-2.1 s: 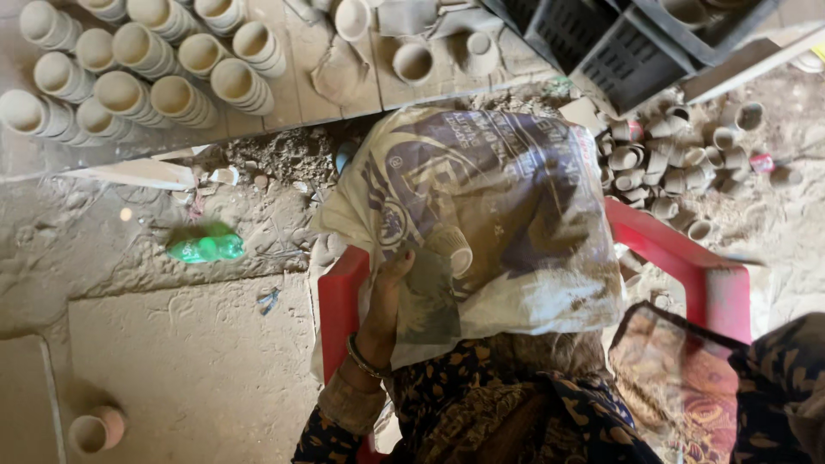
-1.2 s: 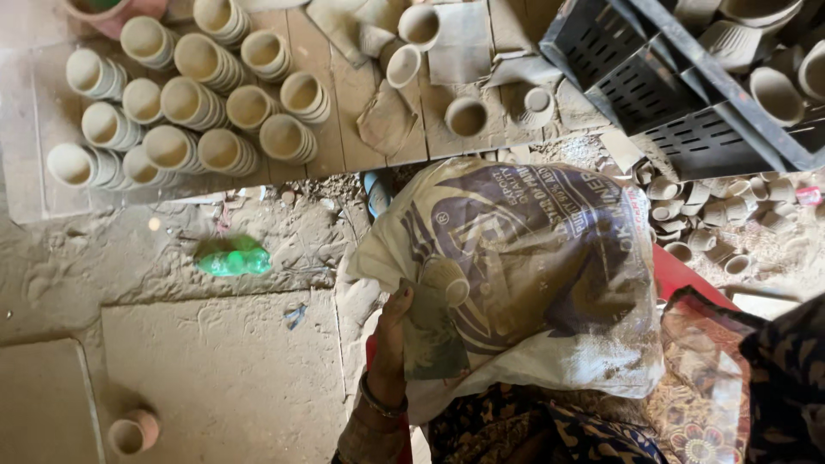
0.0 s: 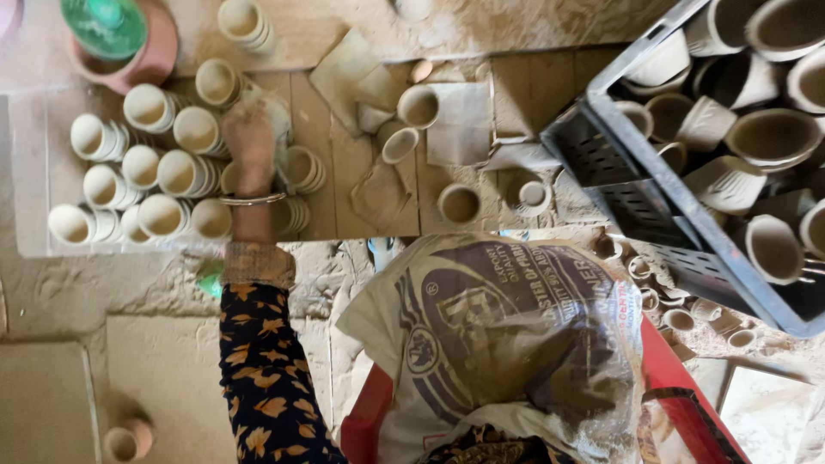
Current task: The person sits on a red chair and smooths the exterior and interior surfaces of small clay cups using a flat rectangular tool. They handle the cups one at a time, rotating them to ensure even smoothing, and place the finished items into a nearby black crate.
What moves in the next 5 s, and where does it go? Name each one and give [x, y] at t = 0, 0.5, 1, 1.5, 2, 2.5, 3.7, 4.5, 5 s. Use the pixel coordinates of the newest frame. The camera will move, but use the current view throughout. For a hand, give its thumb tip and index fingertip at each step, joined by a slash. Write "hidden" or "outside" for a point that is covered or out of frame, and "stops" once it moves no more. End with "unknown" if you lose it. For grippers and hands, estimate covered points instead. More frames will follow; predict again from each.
grey sandpaper sheet: [271, 126] [269, 142] [409, 285] [441, 318] [414, 310] [421, 317] [424, 306] [425, 302] [430, 308]
small clay cup: [458, 204] [458, 204] [458, 204] [458, 204] [451, 221] [505, 253] [528, 435] outside [552, 358]
left hand: [257, 105]/[259, 104] [264, 98]/[262, 108] [389, 238]/[405, 232] [420, 279]/[443, 276] [384, 274]/[406, 270] [386, 275]/[409, 267] [391, 267]/[416, 263] [395, 262]/[422, 253] [394, 268]/[425, 258]
right hand: [614, 329]/[645, 314] [616, 320]/[644, 306] [694, 361]/[738, 348] [555, 297]/[574, 271] [472, 245]/[463, 221] [535, 261]/[525, 236] [577, 404]/[553, 339] [604, 343]/[555, 411] [589, 309]/[539, 297]

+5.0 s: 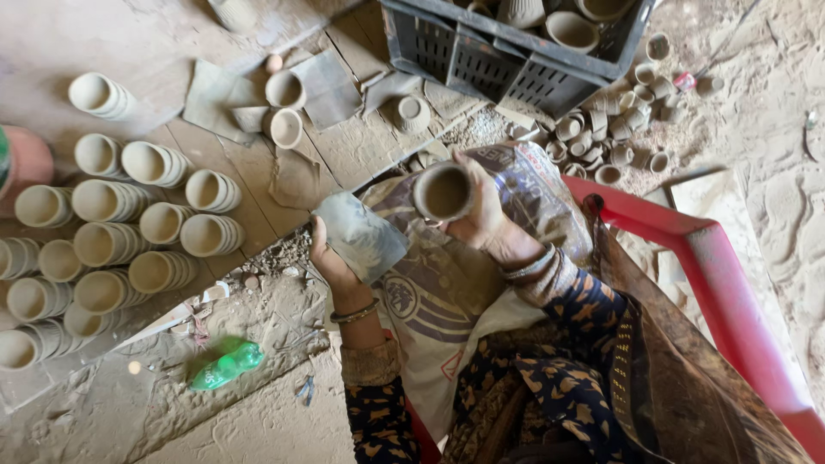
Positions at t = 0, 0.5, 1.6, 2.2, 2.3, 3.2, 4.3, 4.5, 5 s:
grey sandpaper sheet: [362, 237] [482, 254] [579, 295] [567, 324] hidden hidden [598, 328] [528, 263] [598, 335]
small clay cup: [445, 193] [514, 239] hidden hidden [590, 319] hidden hidden hidden hidden
left hand: [312, 218]/[334, 199] [495, 287]/[493, 246] [615, 303]/[595, 264] [551, 265]/[533, 230] [555, 275]/[533, 244] [568, 286]/[550, 253] [627, 335]/[630, 311] [526, 243]/[519, 219] [681, 356]/[678, 335]
right hand: [464, 155]/[431, 173] [485, 210]/[466, 214] [537, 250]/[519, 250] [540, 269]/[519, 248] [552, 284]/[524, 265] [542, 268]/[533, 267] [543, 270]/[543, 276] [537, 266]/[537, 259] [561, 274]/[547, 278]

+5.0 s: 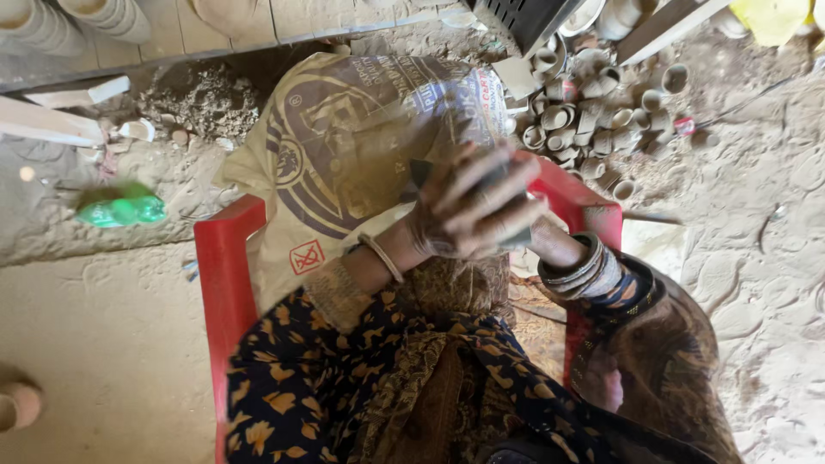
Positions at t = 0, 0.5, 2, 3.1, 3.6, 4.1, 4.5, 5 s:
grey sandpaper sheet: [480, 204] hidden [478, 169] [446, 160] [396, 175] [416, 187] [430, 207] [417, 216]
small clay cup: hidden hidden [495, 149] hidden [483, 157] [474, 176] [482, 169] [463, 183]
left hand: [549, 251]/[551, 215] [496, 170]/[493, 138] [477, 182]/[473, 201] [459, 173]/[473, 146] [383, 160]/[375, 142] [401, 172]/[399, 187] [415, 193]/[428, 183] [419, 195]/[420, 185]
right hand: [486, 193]/[474, 201] [468, 174]/[460, 179] [515, 136]/[487, 121] [510, 113]/[472, 115] [505, 108]/[466, 120] [486, 133]/[444, 162] [496, 123]/[453, 144] [461, 148]/[430, 168]

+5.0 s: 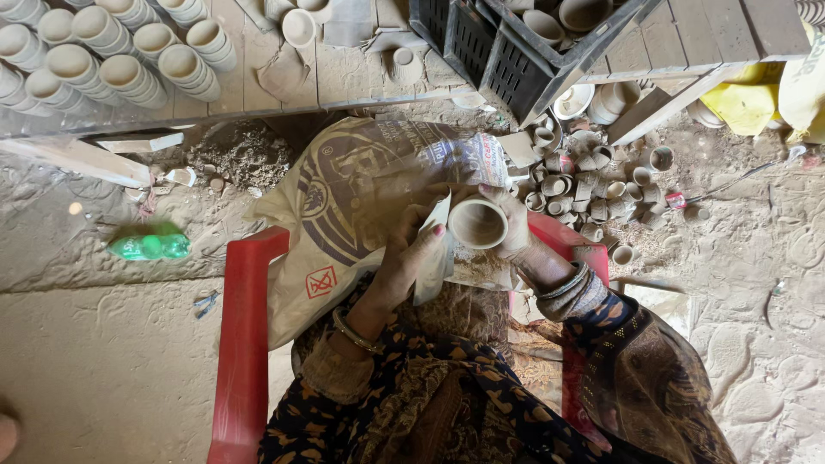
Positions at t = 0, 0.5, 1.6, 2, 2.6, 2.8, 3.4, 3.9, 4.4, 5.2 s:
grey sandpaper sheet: [434, 247] [451, 223] [461, 231] [469, 235] [487, 212] [442, 199] [439, 211] [398, 208] [455, 232] [507, 220]
small clay cup: [477, 223] [475, 223] [482, 223] [489, 228] [502, 193] [490, 204] [495, 213] [516, 205] [532, 206] [523, 192]
left hand: [438, 227]/[439, 223] [462, 242]/[438, 212] [471, 238]/[479, 229] [493, 246]/[495, 230] [501, 242]/[491, 244] [506, 251]/[486, 216] [486, 222]/[483, 212] [401, 221]/[407, 211] [450, 241]/[464, 211] [518, 243]/[518, 225]
right hand: [476, 192]/[448, 210] [478, 192]/[454, 203] [478, 198]/[471, 188] [481, 211]/[480, 198] [518, 185]/[497, 174] [490, 183]/[471, 191] [494, 194]/[491, 186] [541, 161]/[490, 191] [547, 168]/[501, 193] [541, 179]/[510, 177]

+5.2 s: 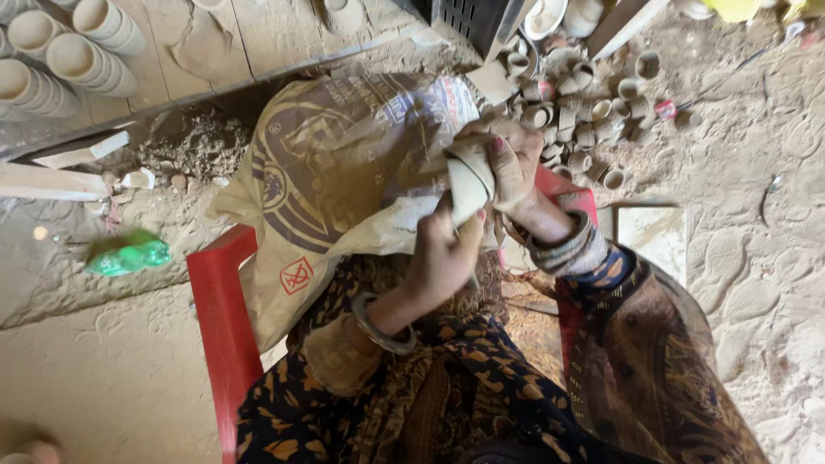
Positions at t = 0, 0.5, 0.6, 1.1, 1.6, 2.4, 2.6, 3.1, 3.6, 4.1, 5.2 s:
grey sandpaper sheet: [465, 193] [467, 186] [450, 198] [348, 220] [363, 204] [445, 194] [401, 199] [382, 169] [406, 204] [391, 161] [409, 190]
small clay cup: [476, 162] [471, 162] [470, 152] [464, 153] [469, 166] [460, 162] [454, 181] [457, 179] [463, 179] [461, 184] [457, 187]
left hand: [482, 217]/[478, 198] [464, 204]/[471, 177] [462, 212]/[478, 203] [355, 217]/[361, 201] [372, 223]/[376, 213] [465, 223]/[475, 220] [453, 211]/[452, 193] [461, 195]/[465, 186] [463, 186]/[455, 163] [456, 214]/[471, 196] [444, 185]/[449, 183]
right hand: [492, 145]/[460, 147] [454, 155]/[450, 147] [488, 132]/[460, 134] [490, 111]/[444, 132] [493, 117]/[452, 135] [476, 144]/[453, 138] [443, 201]/[431, 160] [445, 185]/[456, 158] [487, 171]/[451, 156] [464, 162]/[444, 161] [472, 147]/[452, 158]

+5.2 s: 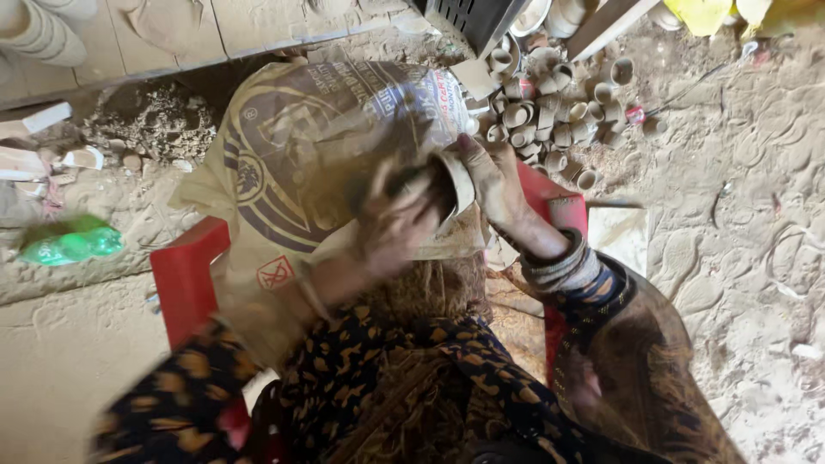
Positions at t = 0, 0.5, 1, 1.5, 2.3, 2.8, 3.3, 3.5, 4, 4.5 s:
grey sandpaper sheet: [406, 187] [349, 193] [365, 204] [330, 185] [410, 209] [377, 192] [388, 193] [388, 196] [411, 202] [408, 158]
small clay cup: [452, 182] [503, 167] [509, 166] [490, 127] [430, 167] [429, 182] [444, 177] [448, 170] [453, 176] [450, 182]
left hand: [443, 182]/[450, 181] [340, 185]/[352, 164] [352, 195]/[351, 169] [333, 177]/[362, 156] [378, 179]/[413, 164] [350, 192]/[377, 171] [364, 201]/[393, 182] [369, 199]/[396, 174] [410, 217]/[423, 173] [415, 197]/[397, 137]
right hand: [471, 140]/[448, 151] [501, 121]/[465, 167] [510, 121]/[474, 169] [455, 157]/[487, 115] [438, 209]/[465, 133] [439, 203]/[463, 146] [439, 208]/[453, 140] [439, 207]/[464, 136] [427, 212]/[460, 139] [430, 216]/[444, 155]

